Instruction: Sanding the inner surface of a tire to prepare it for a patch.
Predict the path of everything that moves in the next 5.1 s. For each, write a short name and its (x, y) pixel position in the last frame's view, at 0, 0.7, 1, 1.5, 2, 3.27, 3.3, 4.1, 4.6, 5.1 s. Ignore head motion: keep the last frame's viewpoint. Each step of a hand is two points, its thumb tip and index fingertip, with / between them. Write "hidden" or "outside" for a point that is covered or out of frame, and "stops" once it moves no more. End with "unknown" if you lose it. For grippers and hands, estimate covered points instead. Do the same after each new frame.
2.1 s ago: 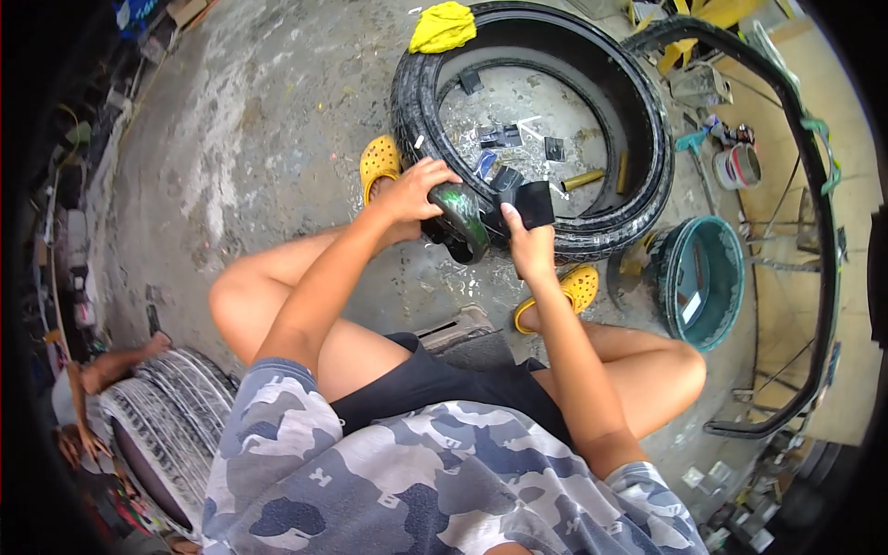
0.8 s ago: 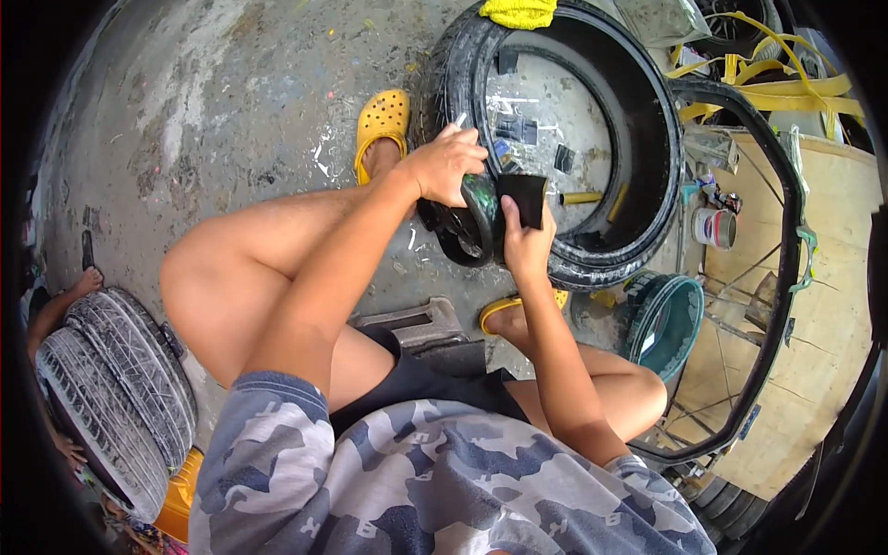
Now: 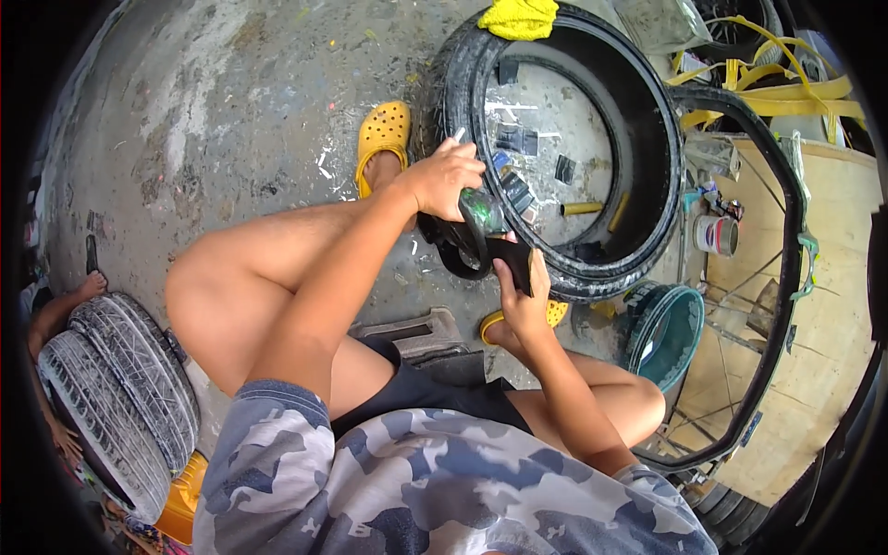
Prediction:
black sandpaper on a wooden sanding block: (513, 264) (502, 259) (501, 266) (500, 215) (515, 257) (511, 280) (513, 260) (510, 250) (519, 228) (503, 254)
right hand: (499, 249)/(507, 224) (487, 247)/(490, 216) (491, 255)/(490, 224) (489, 224)/(500, 199) (501, 244)/(512, 224) (492, 261)/(502, 245) (494, 248)/(506, 233) (494, 250)/(507, 233) (501, 225)/(513, 211) (492, 244)/(504, 225)

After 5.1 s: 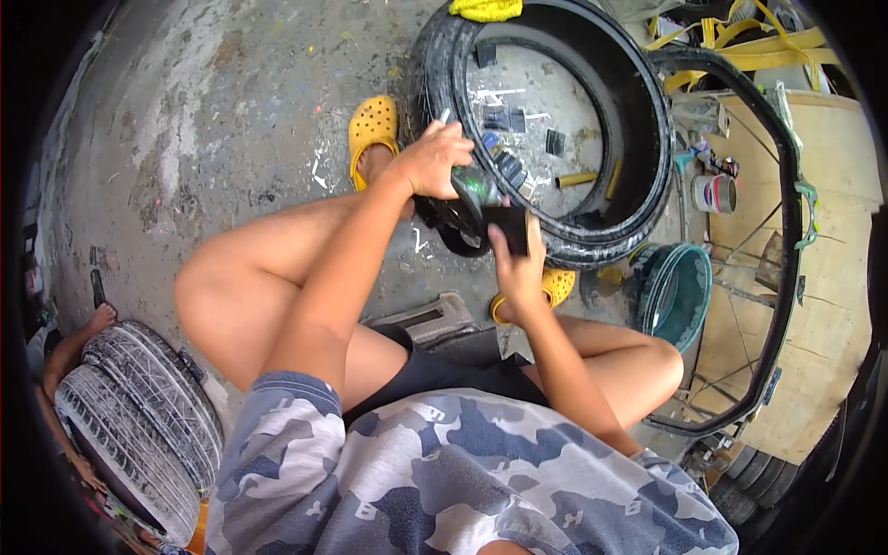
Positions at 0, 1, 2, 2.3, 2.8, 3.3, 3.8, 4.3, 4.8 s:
black sandpaper on a wooden sanding block: (506, 229) (513, 230) (506, 235) (509, 222) (514, 164) (515, 208) (521, 188) (521, 207) (544, 221)
left hand: (462, 192)/(457, 172) (461, 193)/(455, 173) (465, 192)/(459, 172) (460, 193)/(464, 169) (471, 191)/(471, 170) (471, 191)/(472, 169) (468, 190)/(465, 170) (459, 195)/(466, 172) (446, 208)/(481, 161)
right hand: (494, 220)/(504, 200) (498, 222)/(508, 210) (495, 215)/(505, 203) (495, 209)/(504, 190) (495, 187)/(501, 172) (495, 194)/(503, 188) (502, 196)/(509, 187) (503, 202)/(513, 189) (534, 212)/(528, 206)

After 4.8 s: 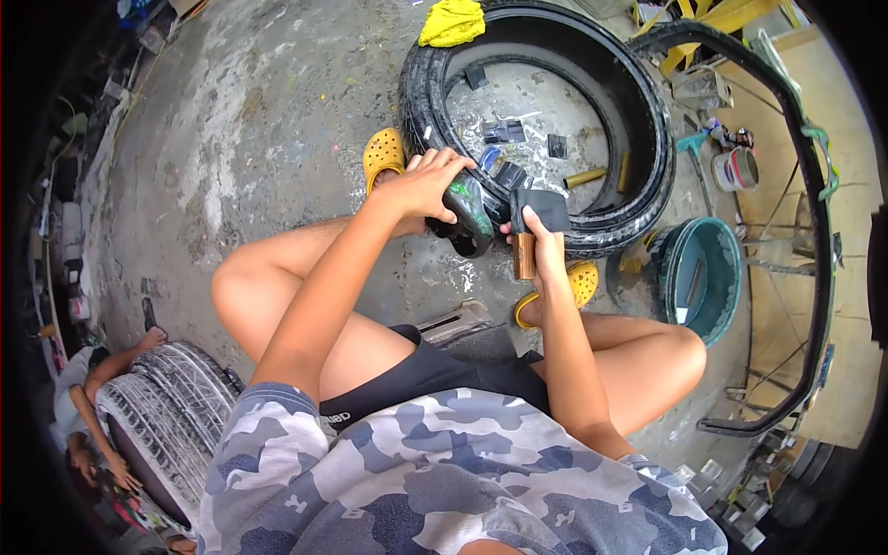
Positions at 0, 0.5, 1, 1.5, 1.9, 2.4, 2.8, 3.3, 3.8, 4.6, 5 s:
black and green curved plastic cover: (465, 214) (457, 208) (457, 205) (455, 202) (455, 209) (464, 209) (459, 213) (465, 206) (461, 195) stops
black sandpaper on a wooden sanding block: (537, 215) (531, 216) (497, 231) (486, 177) (494, 204) (502, 210) (490, 192) (490, 248) (464, 228) (453, 227) (462, 251)
left hand: (446, 218)/(469, 170) (439, 193)/(458, 167) (448, 188)/(454, 163) (452, 188)/(458, 165) (457, 189)/(460, 164) (462, 189)/(464, 165) (462, 185)/(464, 160) (457, 189)/(463, 164) (450, 183)/(460, 158) stops
right hand: (524, 207)/(521, 204) (518, 207)/(513, 205) (486, 223)/(507, 203) (476, 194)/(491, 172) (481, 208)/(488, 187) (486, 205)/(490, 187) (481, 198)/(485, 181) (488, 240)/(471, 208) (480, 225)/(453, 196) (475, 232)/(448, 206) (479, 252)/(453, 229)

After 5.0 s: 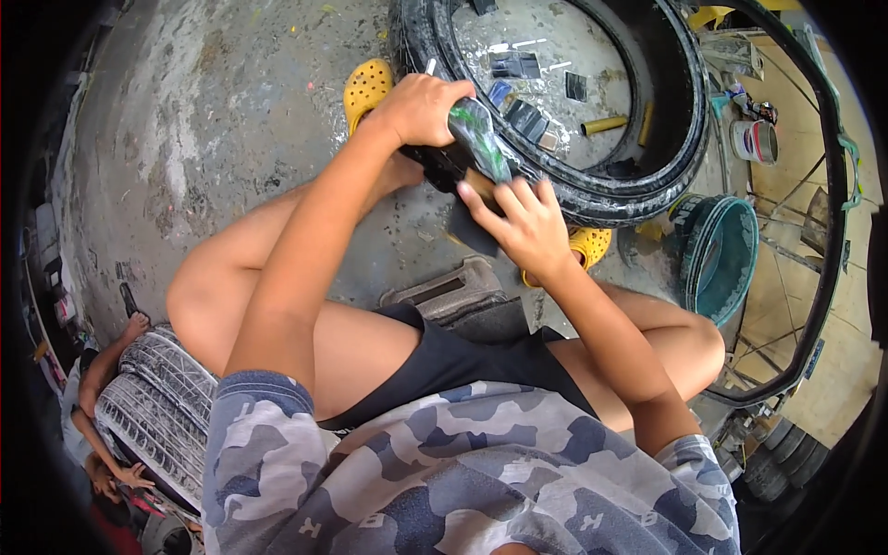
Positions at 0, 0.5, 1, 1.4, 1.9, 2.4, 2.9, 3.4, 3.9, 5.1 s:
black and green curved plastic cover: (470, 143) (476, 147) (458, 149) (460, 155) (474, 157) (467, 158) (473, 157) (469, 159) (478, 161) (471, 158)
black sandpaper on a wooden sanding block: (476, 218) (495, 224) (474, 162) (491, 158) (522, 202) (511, 139) (535, 201) (511, 112) (528, 173) (527, 191)
right hand: (496, 218)/(466, 191) (503, 213)/(474, 189) (486, 170)/(456, 134) (487, 167)/(474, 125) (501, 181)/(511, 158) (497, 150)/(507, 123) (515, 182)/(524, 157) (499, 140)/(506, 112) (505, 156)/(513, 139) (507, 181)/(521, 156)

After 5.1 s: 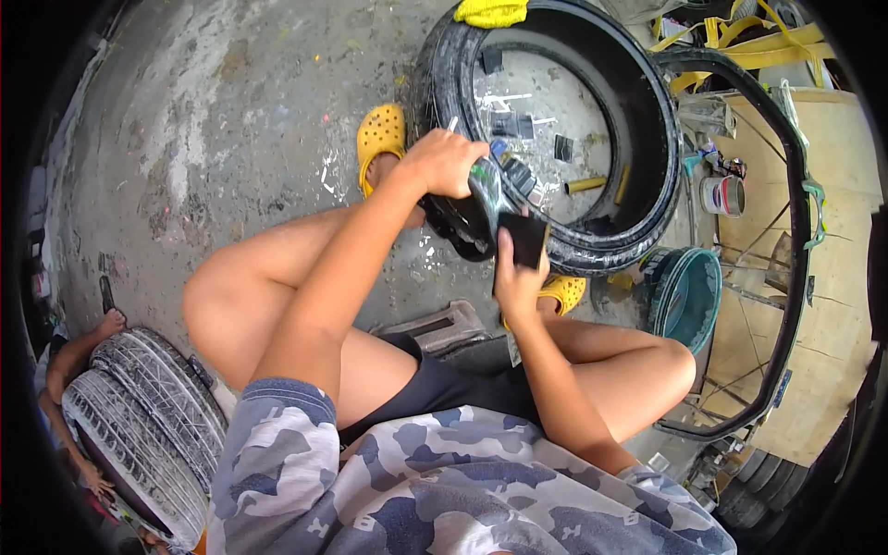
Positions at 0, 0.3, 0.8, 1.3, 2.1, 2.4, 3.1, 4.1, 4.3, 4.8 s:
black and green curved plastic cover: (472, 207) (473, 203) (468, 197) (452, 197) (451, 186) (461, 197) stops
black sandpaper on a wooden sanding block: (522, 240) (551, 157) (690, 301) (660, 288) (517, 179) (573, 222) (660, 286) (528, 230) (517, 225) (523, 266)
left hand: (465, 182)/(479, 158) (466, 175)/(478, 152) (465, 181)/(458, 192) (485, 216)/(465, 205) (473, 189)/(464, 204) (490, 210)/(476, 202) (478, 194)/(464, 208) (456, 158)/(489, 172) (457, 158)/(497, 167) (463, 165)/(504, 176)
right hand: (505, 230)/(519, 209) (539, 171)/(550, 176) (683, 290)/(682, 290) (647, 292)/(640, 293) (525, 218)/(527, 198) (557, 237)/(563, 228) (648, 282)/(648, 279) (511, 232)/(527, 213) (507, 217)/(519, 204) (510, 249)/(523, 231)

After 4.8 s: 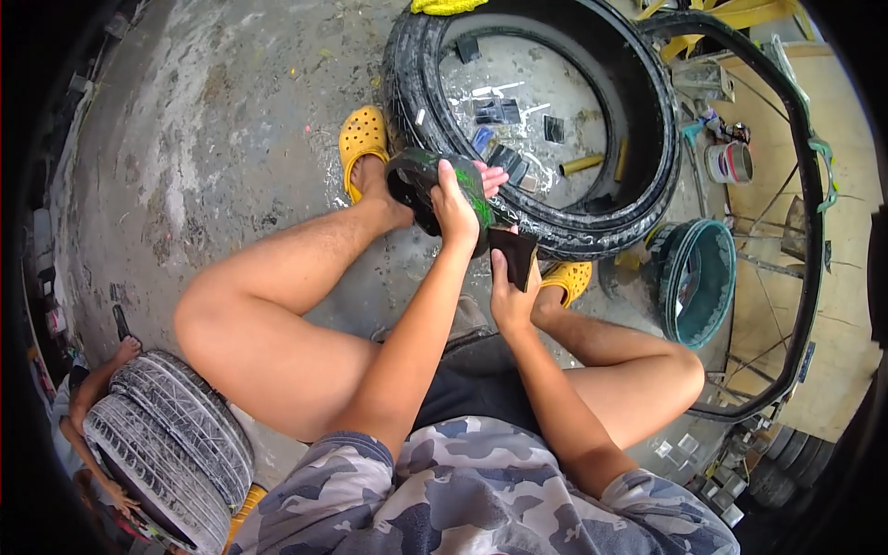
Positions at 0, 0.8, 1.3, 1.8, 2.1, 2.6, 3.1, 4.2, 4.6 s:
black sandpaper on a wooden sanding block: (513, 255) (506, 199) (509, 216) (513, 156) (555, 213) (530, 203) (549, 228) stops
left hand: (437, 157)/(484, 163) (434, 154)/(483, 161) (438, 165)/(486, 163) (445, 160)/(483, 181) (455, 169)/(448, 191) (521, 182)/(511, 179) (541, 203)/(526, 206) (539, 208)/(538, 185) (547, 215)/(551, 181)
right hand: (497, 238)/(510, 218) (491, 209)/(500, 194) (492, 208)/(500, 190) (505, 175)/(506, 167) (523, 217)/(528, 194) (544, 241)/(542, 211) (592, 209)/(554, 185) (565, 218)/(549, 195) (574, 213)/(566, 192)

